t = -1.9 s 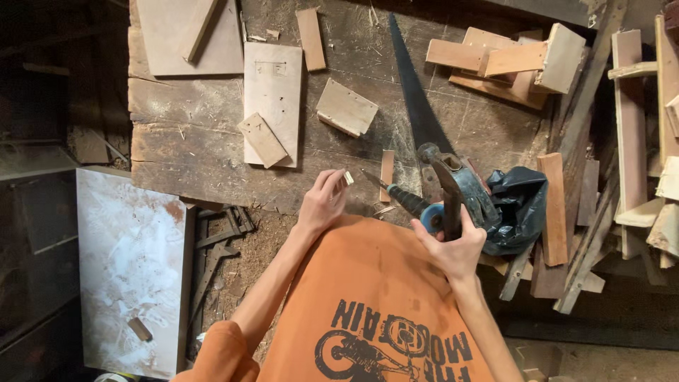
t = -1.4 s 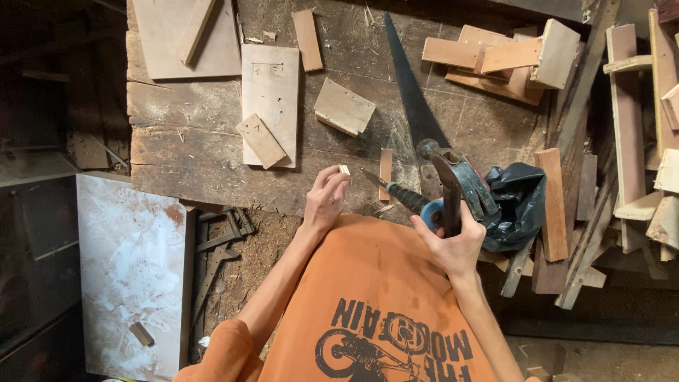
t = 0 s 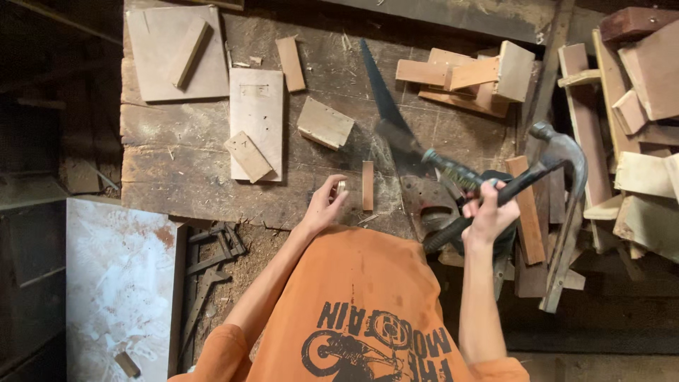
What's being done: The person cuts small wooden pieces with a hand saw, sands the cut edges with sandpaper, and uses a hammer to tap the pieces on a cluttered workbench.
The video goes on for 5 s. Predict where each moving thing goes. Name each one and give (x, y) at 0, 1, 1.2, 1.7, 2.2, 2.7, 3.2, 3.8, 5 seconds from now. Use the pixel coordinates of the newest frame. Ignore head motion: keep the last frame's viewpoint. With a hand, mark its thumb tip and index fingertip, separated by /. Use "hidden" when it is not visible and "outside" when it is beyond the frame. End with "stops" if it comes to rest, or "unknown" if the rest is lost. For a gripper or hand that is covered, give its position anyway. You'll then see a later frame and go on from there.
claw hammer with black handle: (527, 178) (512, 175) (494, 181) (468, 172) (490, 198) stops
chisel with blue and black handle: (435, 160) (443, 146) stops
small pale plywood piece: (341, 188) (335, 187) (331, 185) (328, 195) (325, 188) (359, 197) (376, 223) hidden hidden
sheet of sandpaper: hidden (450, 182) (450, 182) (450, 182) (447, 179) (446, 164) (425, 229) (405, 227) (400, 227)
left hand: (347, 193)/(345, 178) (339, 184)/(343, 183) (332, 183)/(339, 176) (328, 189)/(336, 191) (330, 186)/(335, 174) (362, 199)/(359, 167) (373, 227)/(377, 211) (385, 240)/(385, 231) (377, 224)/(370, 225)
right hand: (484, 183)/(482, 188) (498, 166)/(495, 167) (489, 171)/(491, 174) (472, 157)/(483, 158) (463, 172)/(465, 165) (460, 166)/(462, 163) (421, 240)/(438, 211) (412, 257)/(396, 235) (410, 252)/(397, 232)

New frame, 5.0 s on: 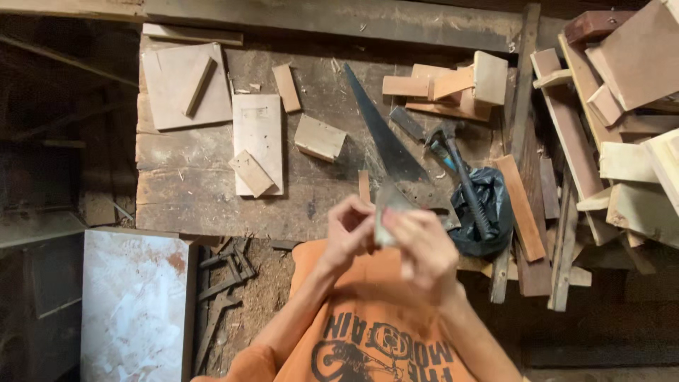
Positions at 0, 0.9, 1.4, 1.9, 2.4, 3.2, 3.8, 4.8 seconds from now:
small pale plywood piece: hidden hidden hidden hidden hidden (374, 183) (371, 232) (376, 245)
sheet of sandpaper: (390, 212) (399, 206) (401, 200) (397, 200) (395, 213) (424, 198) (412, 192) (394, 215)
left hand: (375, 221)/(368, 223) (379, 221)/(375, 220) (383, 210)/(380, 209) (376, 199)/(372, 197) (388, 211)/(384, 209) (370, 199)/(371, 185) (371, 202)/(388, 189) (377, 200)/(390, 200)
right hand: (405, 243)/(390, 220) (404, 238)/(390, 217) (414, 236)/(394, 216) (406, 223)/(388, 204) (416, 225)/(397, 203) (440, 226)/(429, 202) (417, 220)/(396, 204) (387, 246)/(375, 229)

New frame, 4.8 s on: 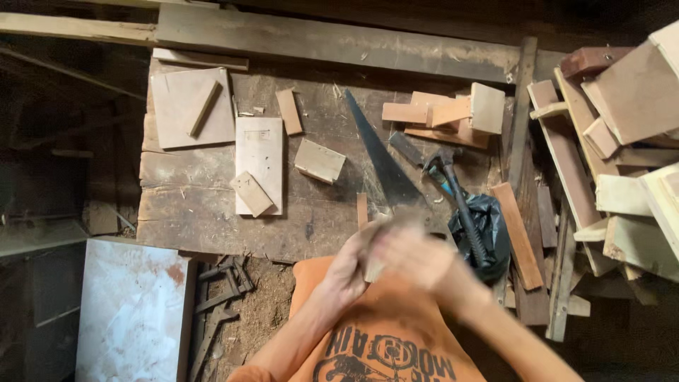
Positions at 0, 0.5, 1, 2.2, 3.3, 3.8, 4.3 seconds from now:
sheet of sandpaper: (388, 238) (394, 223) (394, 218) (404, 240) (375, 275) (392, 240) (376, 271)
left hand: (373, 221)/(387, 221) (376, 227)/(391, 224) (373, 227)/(385, 224) (383, 244)/(392, 239) (372, 255)/(392, 241) (385, 255)/(386, 244) (386, 244)/(386, 224)
right hand: (383, 267)/(371, 250) (393, 256)/(378, 247) (394, 260)/(378, 246) (422, 260)/(402, 250) (381, 294)/(371, 281) (402, 276)/(380, 263) (390, 289)/(377, 282)

